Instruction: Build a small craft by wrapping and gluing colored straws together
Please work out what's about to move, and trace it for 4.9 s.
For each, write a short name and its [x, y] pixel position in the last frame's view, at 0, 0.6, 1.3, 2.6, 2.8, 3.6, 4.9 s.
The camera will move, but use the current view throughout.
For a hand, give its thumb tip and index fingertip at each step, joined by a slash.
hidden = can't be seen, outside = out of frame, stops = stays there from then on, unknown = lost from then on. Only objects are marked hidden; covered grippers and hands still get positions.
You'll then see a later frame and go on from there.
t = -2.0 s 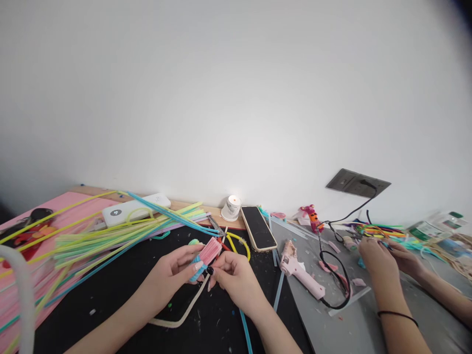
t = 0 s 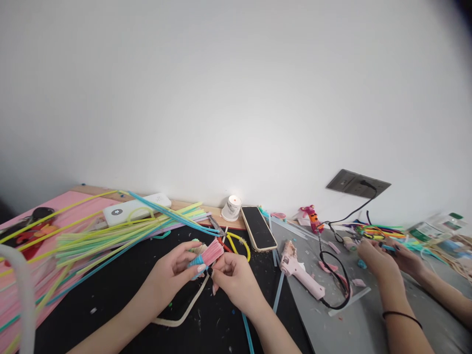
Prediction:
pink straw bundle with blue wrapping: [206, 259] [206, 259] [205, 260] [203, 254] [204, 254] [204, 256] [206, 292]
left hand: [205, 263]/[203, 246] [205, 263]/[206, 244] [206, 262]/[210, 260] [202, 255]/[203, 252] [202, 254]/[203, 254] [204, 257]/[203, 257] [205, 287]/[206, 287]
right hand: [212, 273]/[214, 275] [209, 271]/[212, 272] [214, 266]/[218, 265] [210, 266]/[214, 271] [210, 269]/[213, 274] [208, 270]/[213, 277] [206, 281]/[211, 281]

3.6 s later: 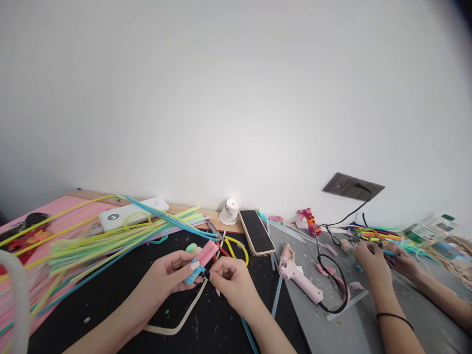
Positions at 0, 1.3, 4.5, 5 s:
pink straw bundle with blue wrapping: [201, 261] [203, 297] [202, 251] [203, 252]
pink hot glue gun: [294, 272] [294, 272] [242, 263] [240, 263]
left hand: [202, 262]/[200, 262] [202, 293]/[204, 293] [197, 263]/[196, 249] [197, 263]/[196, 249]
right hand: [206, 275]/[211, 282] [203, 287]/[209, 287] [234, 274]/[230, 268] unknown

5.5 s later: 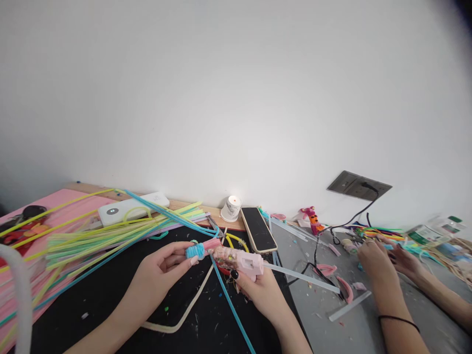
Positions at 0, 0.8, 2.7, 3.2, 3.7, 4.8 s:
left hand: [197, 259]/[196, 245] [196, 258]/[194, 250] [197, 252]/[194, 255] [196, 252]/[193, 254] [197, 253]/[194, 255] [196, 249]/[192, 256]

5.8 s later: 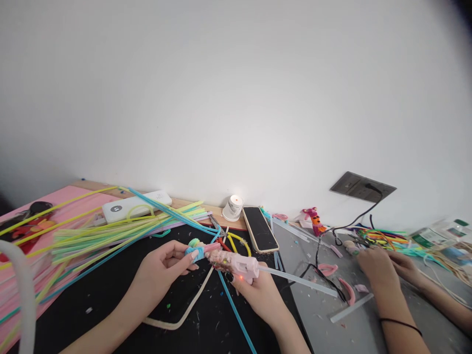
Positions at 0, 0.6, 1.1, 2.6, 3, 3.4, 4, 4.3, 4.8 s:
left hand: [199, 253]/[194, 255] [196, 246]/[192, 253] [199, 251]/[193, 257] [198, 248]/[191, 254] [199, 251]/[192, 258] [195, 244]/[190, 255] stops

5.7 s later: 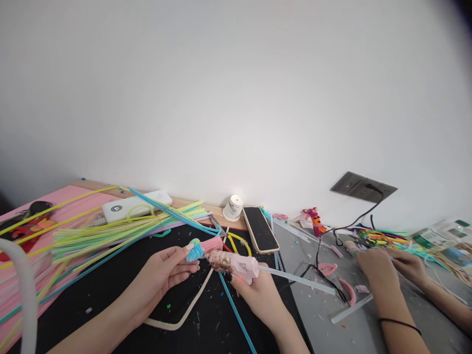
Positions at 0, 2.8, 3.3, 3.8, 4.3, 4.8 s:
left hand: [196, 249]/[194, 254] [201, 260]/[194, 257] [199, 257]/[193, 255] [200, 259]/[193, 258] stops

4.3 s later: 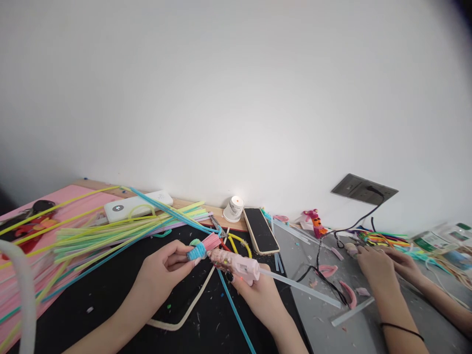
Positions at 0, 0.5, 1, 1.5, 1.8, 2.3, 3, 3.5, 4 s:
pink straw bundle with blue wrapping: [204, 247] [205, 247] [205, 248] [205, 248] [204, 248] [203, 245] [206, 247] [204, 246] [199, 237]
pink hot glue gun: [237, 265] [237, 265] [236, 266] [236, 265] [236, 265] [238, 263] [242, 261] [237, 262] [253, 254]
left hand: [200, 260]/[194, 258] [200, 262]/[195, 259] [201, 261]/[194, 260] [202, 262]/[193, 261] [201, 260]/[193, 259] [200, 256]/[192, 254] [202, 252]/[195, 254] [197, 245]/[196, 252] [186, 237]/[187, 246]
right hand: [236, 277]/[234, 285] [235, 277]/[234, 285] [234, 277]/[228, 279] [235, 277]/[225, 273] [234, 276]/[225, 272] [235, 275]/[238, 284] [235, 272]/[229, 273] [233, 274]/[221, 260] [248, 261]/[240, 255]

